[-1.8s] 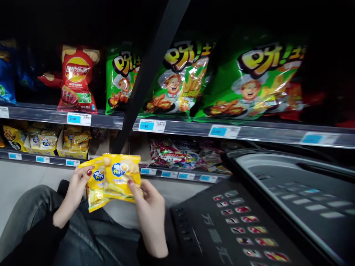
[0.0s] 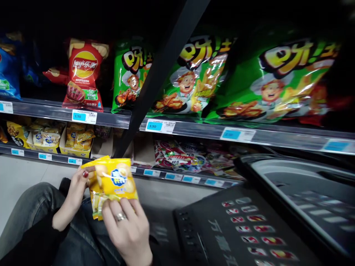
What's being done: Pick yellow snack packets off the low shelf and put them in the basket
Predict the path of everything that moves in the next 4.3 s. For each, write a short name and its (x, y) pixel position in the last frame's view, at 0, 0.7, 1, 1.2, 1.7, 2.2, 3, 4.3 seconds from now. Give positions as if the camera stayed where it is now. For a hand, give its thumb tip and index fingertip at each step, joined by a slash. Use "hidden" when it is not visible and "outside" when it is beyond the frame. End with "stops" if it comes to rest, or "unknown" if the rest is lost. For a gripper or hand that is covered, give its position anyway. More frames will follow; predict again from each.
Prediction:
bunch of yellow snack packets: (95, 188) (106, 197) (103, 202) (103, 201) (100, 194) (104, 194) (107, 194) (52, 162)
left hand: (88, 169)/(96, 169) (101, 176)/(100, 183) (100, 174)/(100, 181) (98, 173)/(99, 179) (96, 169)/(90, 163) (99, 172)/(99, 169) (107, 197)/(108, 180) (51, 167)/(49, 159)
right hand: (109, 203)/(105, 208) (113, 194)/(112, 178) (115, 195)/(111, 182) (115, 192)/(108, 183) (109, 195)/(106, 181) (105, 190)/(106, 181) (111, 182)/(114, 177) (86, 137)/(90, 135)

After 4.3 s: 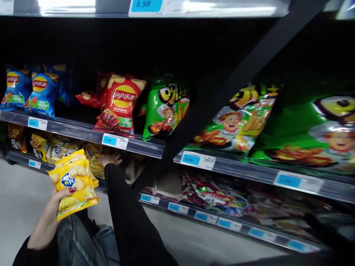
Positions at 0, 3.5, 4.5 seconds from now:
bunch of yellow snack packets: (74, 185) (98, 224) (132, 235)
yellow snack packet: hidden outside (131, 247)
left hand: (74, 190)/(70, 180) (96, 220)/(93, 210) (131, 247)/(125, 224)
right hand: (103, 157)/(108, 154) outside (144, 246)/(144, 246)

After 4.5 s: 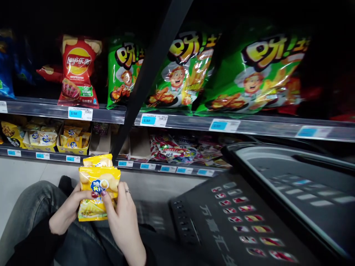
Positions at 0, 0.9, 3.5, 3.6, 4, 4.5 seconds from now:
bunch of yellow snack packets: (99, 186) (86, 177) hidden (84, 182) (96, 209) (94, 205)
yellow snack packet: (98, 194) (87, 182) (142, 187) (145, 181) (120, 183) (134, 185)
left hand: (97, 194)/(96, 181) (84, 179)/(81, 171) unknown
right hand: (106, 190)/(109, 191) (107, 189)/(106, 195) (162, 180)/(157, 188) (161, 178)/(158, 188) (132, 181)/(130, 190) (137, 180)/(135, 190)

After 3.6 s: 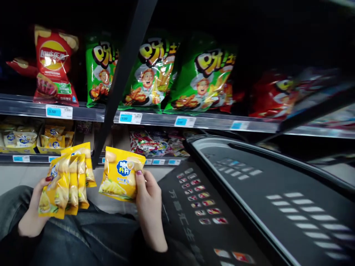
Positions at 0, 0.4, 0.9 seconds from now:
bunch of yellow snack packets: (65, 182) (75, 207) (74, 203)
yellow snack packet: (121, 174) (100, 179) (113, 179)
left hand: (54, 182)/(57, 174) (63, 196)/(81, 184) (61, 193)/(75, 183)
right hand: (135, 170)/(133, 179) (111, 176)/(110, 184) (115, 174)/(114, 183)

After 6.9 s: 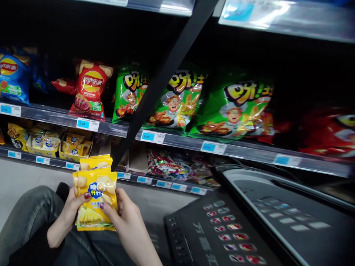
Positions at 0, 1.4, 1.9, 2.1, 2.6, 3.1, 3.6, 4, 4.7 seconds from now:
bunch of yellow snack packets: (96, 194) (87, 195) (94, 204) (93, 205) (98, 204) (93, 182) (87, 181) (89, 185) (89, 184)
yellow snack packet: (96, 200) (167, 189) (129, 181) (126, 181) hidden hidden hidden hidden hidden
yellow snack packet: hidden hidden hidden hidden hidden (93, 197) (136, 203) (196, 215) (234, 252)
left hand: (90, 192)/(86, 185) (75, 189)/(78, 182) (82, 194)/(80, 192) (83, 196)/(84, 190) (89, 194)/(90, 191) (87, 185)/(84, 182) (82, 180)/(84, 174) stops
right hand: (103, 201)/(105, 193) (180, 184)/(169, 182) (129, 184)/(128, 186) (127, 184)/(124, 184) (132, 192)/(131, 185) (100, 197)/(103, 192) (146, 189)/(139, 181) (166, 193)/(160, 199) (176, 199)/(167, 214)

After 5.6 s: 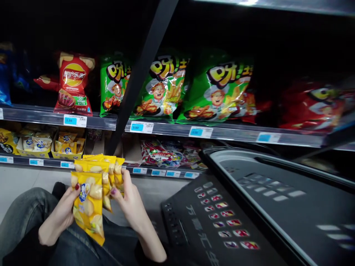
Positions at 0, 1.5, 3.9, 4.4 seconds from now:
bunch of yellow snack packets: (91, 197) (94, 201) (88, 189) (88, 189)
yellow snack packet: hidden hidden (150, 171) (112, 183)
left hand: (81, 187)/(84, 183) (81, 190)/(86, 185) (75, 196)/(75, 185) unknown
right hand: (111, 183)/(114, 172) (100, 193)/(103, 177) (166, 172)/(166, 176) (115, 177)/(113, 181)

